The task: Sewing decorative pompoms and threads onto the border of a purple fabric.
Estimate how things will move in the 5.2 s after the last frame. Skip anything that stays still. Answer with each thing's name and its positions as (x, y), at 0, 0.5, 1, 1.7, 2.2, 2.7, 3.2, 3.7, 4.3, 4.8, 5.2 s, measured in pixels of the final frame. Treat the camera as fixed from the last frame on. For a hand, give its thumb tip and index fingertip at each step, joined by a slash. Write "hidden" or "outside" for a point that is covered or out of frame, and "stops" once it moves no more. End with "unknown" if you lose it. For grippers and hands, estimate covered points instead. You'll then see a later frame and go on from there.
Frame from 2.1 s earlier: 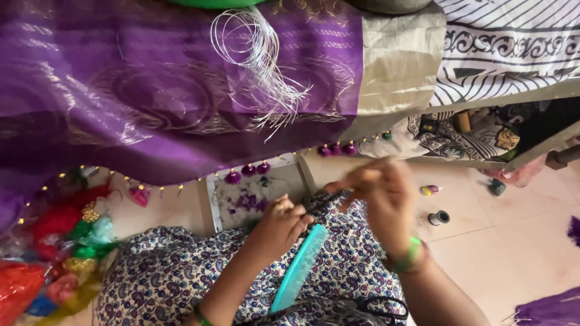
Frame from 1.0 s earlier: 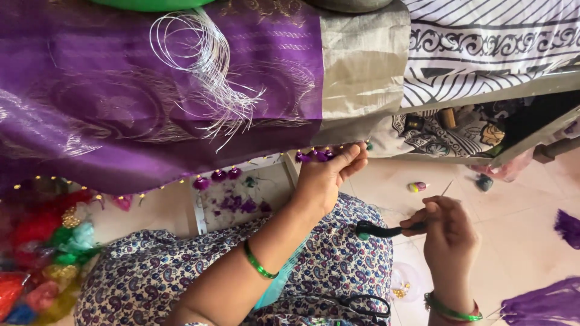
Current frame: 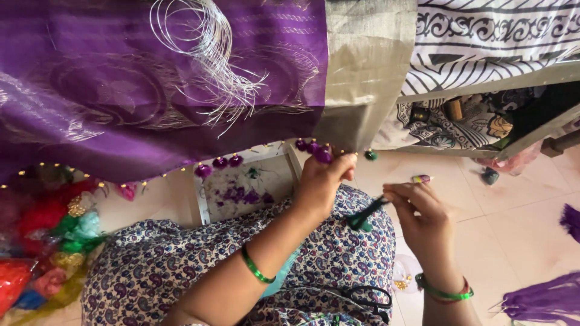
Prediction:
dark green thread bundle: (365, 215) (370, 184) (376, 175) (374, 172) (377, 176) (378, 174) (377, 173) hidden hidden (362, 186) (351, 193)
sewing needle: hidden hidden hidden hidden hidden hidden hidden hidden (374, 167) (415, 166) (417, 160)
purple fabric with gold border: (201, 81) (207, 89) (211, 89) (207, 91) (208, 91) (209, 91) (209, 91) (207, 90) (204, 88) stops
left hand: (350, 157)/(350, 164) (363, 180)/(361, 173) (365, 182)/(362, 176) (365, 182)/(361, 178) (366, 184)/(366, 177) (367, 184)/(366, 178) (368, 184)/(367, 176) (371, 191)/(366, 185) (367, 176)/(358, 178) (374, 162)/(391, 170) (368, 162)/(377, 171)
right hand: (391, 194)/(390, 186) (393, 175)/(379, 164) (400, 176)/(384, 164) (396, 172)/(383, 162) (397, 173)/(386, 164) (397, 173)/(386, 163) (397, 170)/(386, 161) (375, 189)/(366, 176) (397, 170)/(399, 166) (411, 165)/(417, 160) (411, 160)/(415, 155)

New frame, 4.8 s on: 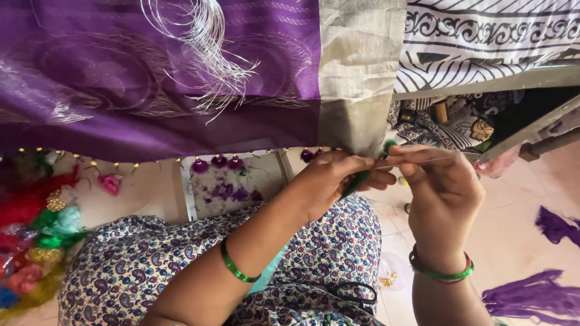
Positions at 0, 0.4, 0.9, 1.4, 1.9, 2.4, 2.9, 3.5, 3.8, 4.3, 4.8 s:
dark green thread bundle: (356, 182) (345, 190) (350, 185) (356, 179) (427, 133) (455, 134) (421, 191) (345, 169) (339, 173) (341, 180) (348, 179)
sewing needle: (410, 163) (412, 158) (401, 158) (467, 125) (522, 97) hidden hidden hidden hidden hidden hidden
left hand: (369, 159)/(385, 167) (363, 160)/(372, 169) (374, 169)/(375, 177) (364, 145)/(374, 157) (363, 162)/(365, 178) (355, 159)/(358, 175) (352, 168)/(356, 160) (345, 165)/(357, 166) (334, 170)/(336, 165) (345, 162)/(351, 160) (349, 170)/(345, 162)
right hand: (406, 162)/(412, 157) (406, 157)/(410, 153) (406, 150)/(413, 151) (396, 151)/(405, 163) (565, 96)/(555, 94) unknown

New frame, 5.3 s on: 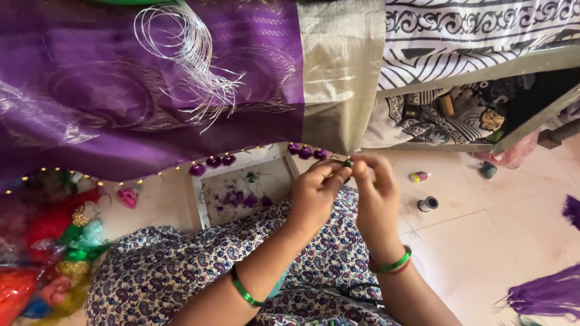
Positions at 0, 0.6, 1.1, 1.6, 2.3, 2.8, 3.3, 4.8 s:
dark green thread bundle: (347, 166) (342, 202) (346, 200) (347, 191) (349, 179) (347, 192) (349, 173) hidden
purple fabric with gold border: (189, 83) (191, 86) (187, 92) (191, 91) (199, 96) (200, 85) (202, 87) (205, 89)
left hand: (347, 171)/(350, 168) (354, 167)/(360, 163) (361, 172)/(366, 170) (367, 172)/(369, 169) (357, 170)/(358, 166) (355, 166)/(360, 165) (342, 162)/(349, 161) (357, 169)/(363, 171)
right hand: (359, 163)/(353, 158) (358, 172)/(344, 175) (385, 171)/(378, 171) (282, 71)/(283, 63) (339, 117)/(344, 117) (375, 206)/(370, 206) (561, 218)/(548, 211) (353, 207)/(361, 186)

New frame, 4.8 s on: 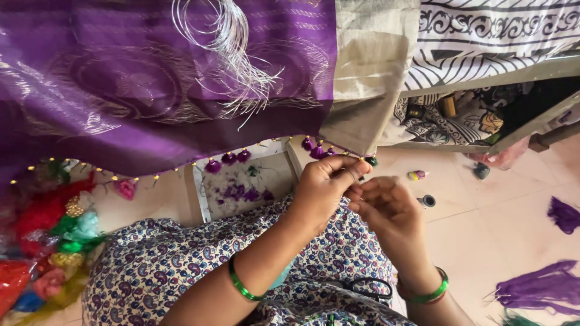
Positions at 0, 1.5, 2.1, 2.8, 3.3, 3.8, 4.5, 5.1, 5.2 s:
dark green thread bundle: hidden (320, 168) (338, 159) (327, 191) (313, 175) hidden hidden (349, 161) (350, 162)
left hand: (362, 167)/(367, 170) (336, 160)/(333, 156) (337, 164)/(337, 159) (341, 170)/(341, 168) (335, 166)/(333, 163) (338, 167)/(339, 164) (335, 162)/(331, 160) (346, 167)/(344, 161) (348, 168)/(345, 161)
right hand: (357, 205)/(365, 185) (344, 146)/(338, 136) (373, 185)/(357, 181) (350, 164)/(350, 150) (349, 156)/(326, 153) (349, 158)/(344, 145) (337, 150)/(329, 143) (358, 161)/(360, 161) (360, 163)/(360, 163)

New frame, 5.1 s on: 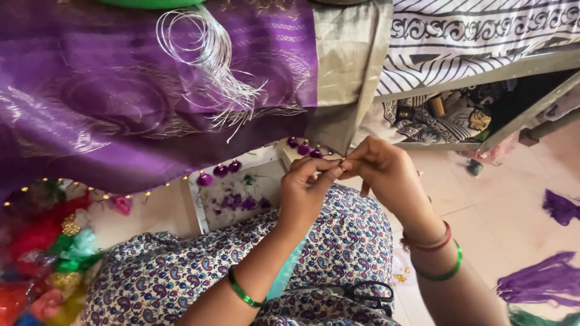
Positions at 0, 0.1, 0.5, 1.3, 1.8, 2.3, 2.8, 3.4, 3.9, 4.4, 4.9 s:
dark green thread bundle: (341, 164) (342, 165) (336, 178) (342, 165) hidden hidden hidden (341, 174) (341, 180) (340, 182) (340, 175)
left hand: (338, 170)/(335, 164) (339, 171)/(337, 165) (333, 162)/(328, 161) (340, 173)/(336, 169) (348, 175)/(345, 170) (343, 174)/(341, 170) (341, 176)/(339, 173) (352, 193)/(348, 183) (335, 171)/(342, 157) (341, 176)/(339, 173) (335, 160)/(331, 165)
right hand: (349, 164)/(351, 163) (352, 165)/(352, 166) (351, 165)/(347, 165) (350, 167)/(348, 162) (358, 177)/(356, 172) (354, 171)/(350, 161) (353, 176)/(350, 166) (353, 177)/(355, 175) (359, 177)/(359, 176) (358, 178)/(356, 175) (370, 176)/(352, 169)

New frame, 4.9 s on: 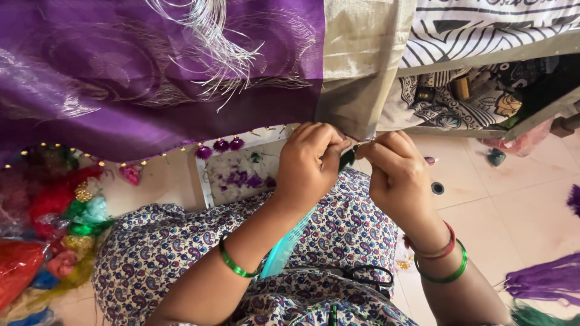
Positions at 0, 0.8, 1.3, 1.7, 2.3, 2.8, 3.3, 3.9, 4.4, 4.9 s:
dark green thread bundle: (346, 158) (345, 162) (344, 164) (335, 160) (352, 157) (349, 166) (334, 159) (347, 142) (351, 133) (357, 132)
black-handled scissors: (361, 275) (361, 275) (361, 275) (361, 275) (361, 275) (361, 275) (361, 275) (341, 282) (361, 253) (389, 214)
purple fabric with gold border: (203, 67) (202, 64) (199, 68) (194, 69) (199, 72) (198, 72) (197, 67) (196, 67) (194, 58) (193, 58)
single silver thread strand: (353, 142) (359, 151) (352, 137) (354, 144) (359, 146) (364, 148) (347, 149) (355, 143) (359, 134) (369, 132)
left hand: (342, 142)/(338, 147) (357, 159)/(357, 153) (350, 153)/(347, 153) (351, 156)/(345, 148) (359, 164)/(354, 158) (355, 153)/(344, 155) (336, 145)/(330, 146) (344, 146)/(342, 147) (347, 142)/(345, 143) (350, 142)/(346, 142)
right hand: (378, 161)/(360, 153) (372, 159)/(368, 154) (360, 157)/(353, 145) (365, 151)/(362, 141) (379, 162)/(382, 150) (385, 160)/(388, 158) (379, 163)/(381, 160) (360, 292)/(352, 277) unknown

